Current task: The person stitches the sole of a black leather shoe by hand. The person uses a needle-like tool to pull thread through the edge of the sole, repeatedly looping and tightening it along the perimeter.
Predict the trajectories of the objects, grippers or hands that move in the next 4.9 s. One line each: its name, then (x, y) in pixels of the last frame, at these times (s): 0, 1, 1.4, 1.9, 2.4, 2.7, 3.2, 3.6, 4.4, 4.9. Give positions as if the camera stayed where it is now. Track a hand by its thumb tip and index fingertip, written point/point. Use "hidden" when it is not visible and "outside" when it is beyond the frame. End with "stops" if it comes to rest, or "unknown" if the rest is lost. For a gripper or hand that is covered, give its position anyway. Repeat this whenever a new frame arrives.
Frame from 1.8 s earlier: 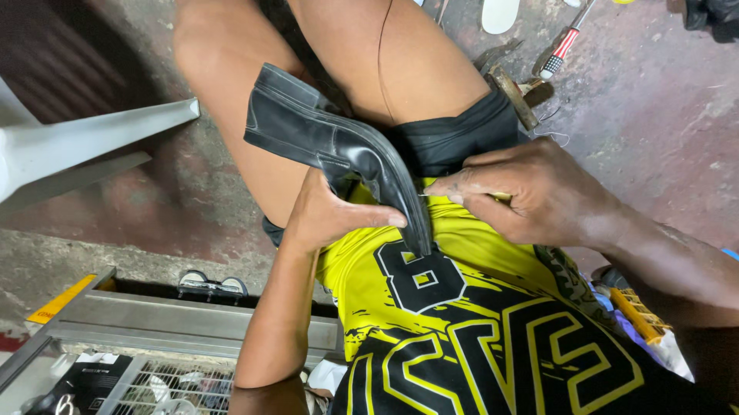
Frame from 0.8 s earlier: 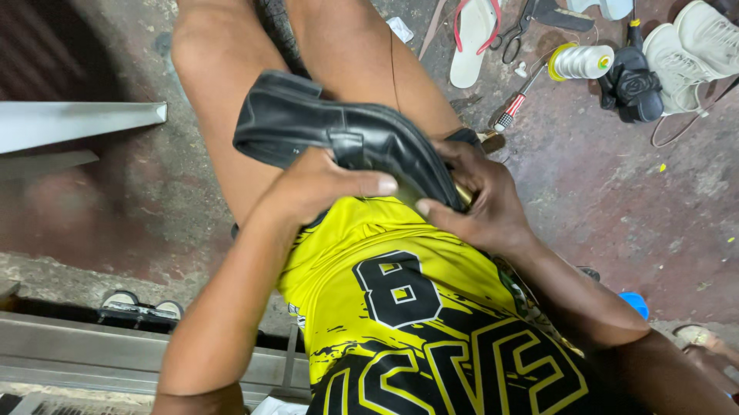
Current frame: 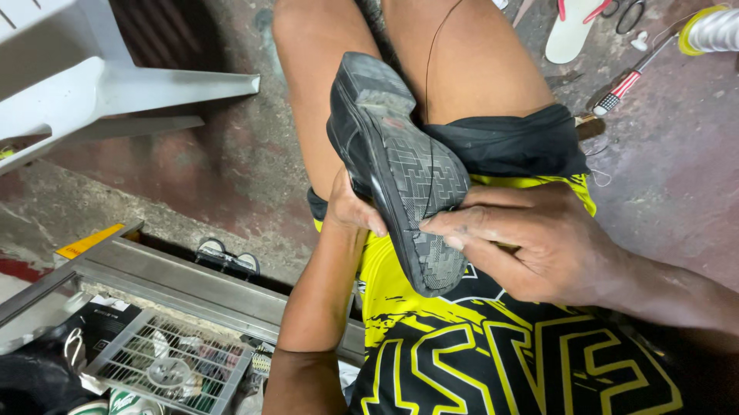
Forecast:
black leather loafer: (395, 171) (409, 153) (410, 148) (425, 145) (429, 131) (435, 129) (445, 139) (452, 139) (457, 139) (459, 141)
brass-handled stitching awl: (479, 239) (497, 217) (489, 203) (512, 194) (539, 183) (557, 175) (578, 172) (584, 161) (583, 165) (554, 178)
black stitching thread: (430, 58) (430, 58) (430, 58) (430, 58) (430, 58) (430, 58) (350, 134) (313, 138) (379, 141) (328, 114)
left hand: (382, 234)/(397, 141) (441, 224)/(434, 177) (452, 215)/(441, 175) (469, 203)/(455, 163) (481, 191)/(468, 167) (478, 177)/(476, 154) (298, 136)/(316, 153) (368, 162)/(365, 132) (340, 130)/(343, 136) (429, 134)/(451, 126)
right hand: (462, 237)/(434, 223) (513, 213)/(481, 205) (503, 206)/(483, 198) (534, 212)/(508, 187) (508, 190)/(516, 186) (525, 176)/(533, 171) (544, 182)/(534, 172) (562, 175)/(541, 165) (572, 180)/(557, 163) (572, 185)/(553, 168)

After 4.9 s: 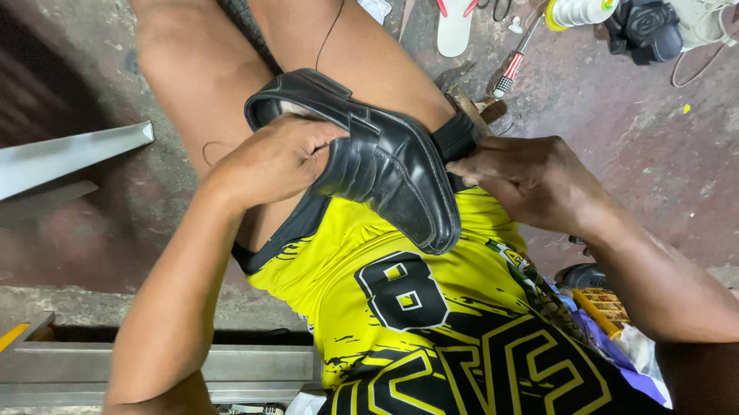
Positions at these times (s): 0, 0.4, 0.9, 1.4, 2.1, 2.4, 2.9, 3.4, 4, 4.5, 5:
black leather loafer: (364, 152) (363, 147) (362, 152) (354, 152) (355, 149) (349, 144) (359, 148) (362, 157) (372, 147) (345, 126) (345, 126)
brass-handled stitching awl: (460, 173) (448, 170) hidden hidden hidden hidden hidden hidden (509, 178) (493, 169) (474, 159)
black stitching thread: (210, 150) (237, 145) (256, 145) (256, 143) (253, 145) (248, 138) (256, 129) (259, 137) (342, 33) (359, 12) (390, 3)
left hand: (331, 150)/(352, 139) (346, 165)/(357, 165) (373, 173)/(371, 180) (373, 173)/(382, 174) (370, 167)/(369, 170) (366, 163)/(360, 170) (360, 171)/(339, 179) (364, 176)/(362, 179) (332, 137)/(336, 136) (487, 163)/(485, 145) (434, 161)/(447, 136)
right hand: (477, 177)/(457, 164) (487, 191)/(456, 169) (473, 201)/(442, 164) (457, 196)/(441, 176) (447, 191)/(432, 168) (443, 185)/(434, 163) (459, 167)/(456, 161) (450, 179)/(491, 172) (503, 167)/(563, 163) (488, 170)/(524, 170) (451, 174)/(444, 156)

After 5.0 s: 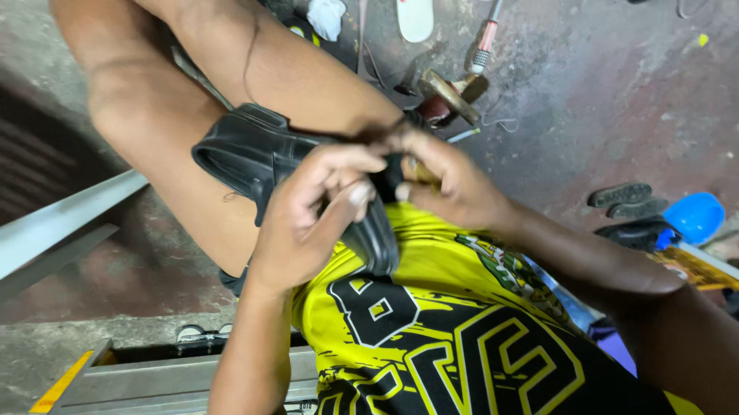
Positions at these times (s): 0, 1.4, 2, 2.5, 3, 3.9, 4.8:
black leather loafer: (283, 161) (279, 191) (259, 170) (259, 170) (259, 170) (307, 169) (293, 177)
brass-handled stitching awl: (420, 171) (302, 129) (454, 177) hidden hidden (431, 168) (428, 174)
black stitching thread: (249, 69) (285, 269) (332, 79) (346, 61) (343, 87) (385, 100) hidden
left hand: (363, 191)/(371, 164) (270, 281)/(273, 269) (345, 247)/(351, 199) (387, 255)/(348, 132) (389, 237)/(344, 109) (273, 193)/(284, 172) (273, 209)/(287, 195)
right hand: (397, 192)/(391, 172) (311, 149)/(291, 134) (438, 220)/(459, 214) (398, 170)/(417, 160) (491, 162)/(477, 147) (398, 194)/(394, 131) (398, 220)/(389, 144)

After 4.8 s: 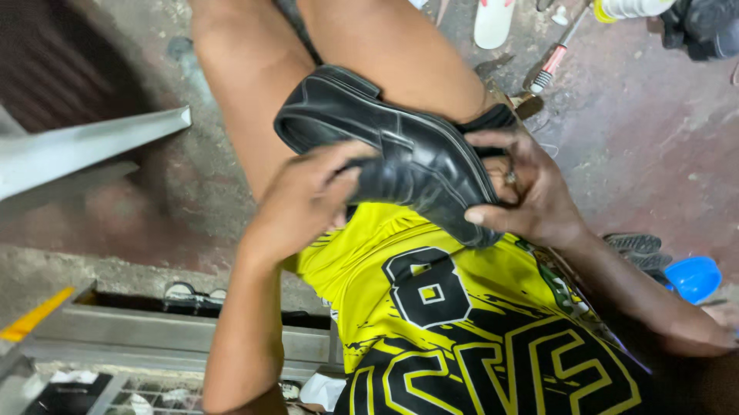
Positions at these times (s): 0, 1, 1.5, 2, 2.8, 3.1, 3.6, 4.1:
black leather loafer: (393, 152) (376, 178) (372, 176) (376, 178) (372, 176) (374, 173) (368, 173) (373, 180)
brass-handled stitching awl: (510, 179) (489, 196) (483, 188) (490, 192) (512, 175) (531, 167) (461, 201) (501, 160)
black stitching thread: hidden (480, 105) (267, 187) (270, 187) (265, 186) (266, 186) (441, 100) (451, 77)
left hand: (343, 182)/(354, 172) (319, 204)/(281, 223) (190, 192)/(176, 194) (352, 201)/(359, 187) (344, 197)/(347, 198) (353, 194)/(361, 184) (363, 200)/(363, 205) (352, 220)/(372, 189)
right hand: (469, 217)/(474, 142) (444, 232)/(435, 164) (446, 220)/(435, 157) (451, 230)/(437, 163) (478, 208)/(460, 157) (499, 179)/(505, 183) (419, 206)/(454, 209) (467, 174)/(475, 182)

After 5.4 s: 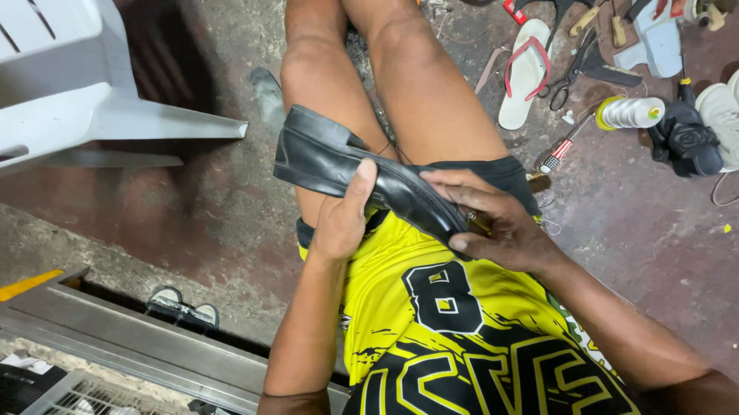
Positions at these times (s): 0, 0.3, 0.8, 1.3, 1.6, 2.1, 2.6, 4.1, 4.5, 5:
black leather loafer: (369, 179) (375, 183) (378, 185) (338, 133) (295, 140) (393, 127) (432, 141) (324, 204) (334, 164) (366, 126)
brass-handled stitching awl: (479, 221) (480, 201) (480, 168) (481, 135) (469, 152) (497, 45) hidden hidden hidden (449, 126)
black stitching thread: (387, 148) (387, 135) (388, 115) (389, 93) (372, 114) hidden hidden (325, 175) stops
left hand: (365, 167)/(382, 162) (364, 161)/(386, 163) (317, 150)/(378, 157) (229, 128)/(334, 108) (214, 161)/(282, 120) (292, 166)/(374, 125) (374, 184)/(429, 131) (323, 150)/(349, 131) (320, 159)/(342, 133) (356, 150)/(363, 129)
right hand: (449, 244)/(428, 193) (465, 208)/(426, 186) (479, 149)/(443, 156) (470, 92)/(435, 118) (449, 123)/(432, 134) (459, 56)/(441, 47) (461, 61)/(455, 63) (473, 148)/(466, 150) (459, 138)/(450, 147) (446, 156)/(423, 119)

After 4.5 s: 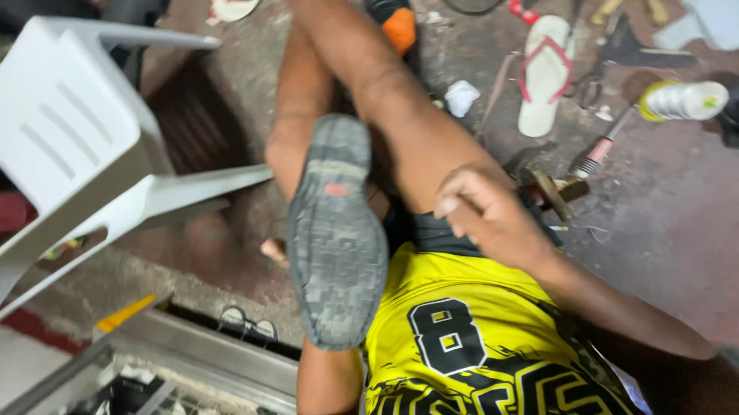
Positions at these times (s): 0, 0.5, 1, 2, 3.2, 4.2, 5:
black leather loafer: (337, 231) (353, 205) (351, 223) (354, 189) (329, 206) (356, 227) (367, 259)
brass-handled stitching awl: hidden (430, 193) (430, 217) (429, 263) (409, 278) (457, 262) (413, 324)
left hand: (322, 233)/(343, 198) (342, 235)/(353, 205) (263, 215)/(268, 168) (262, 141)/(305, 144) (251, 152)/(304, 149) (362, 296)/(359, 214) (344, 292)/(336, 191)
right hand: (444, 199)/(439, 205) (427, 227)/(410, 183) (453, 204)/(407, 224) (441, 188)/(375, 221) (402, 214)/(358, 260) (428, 302)/(413, 225) (438, 321)/(410, 315)

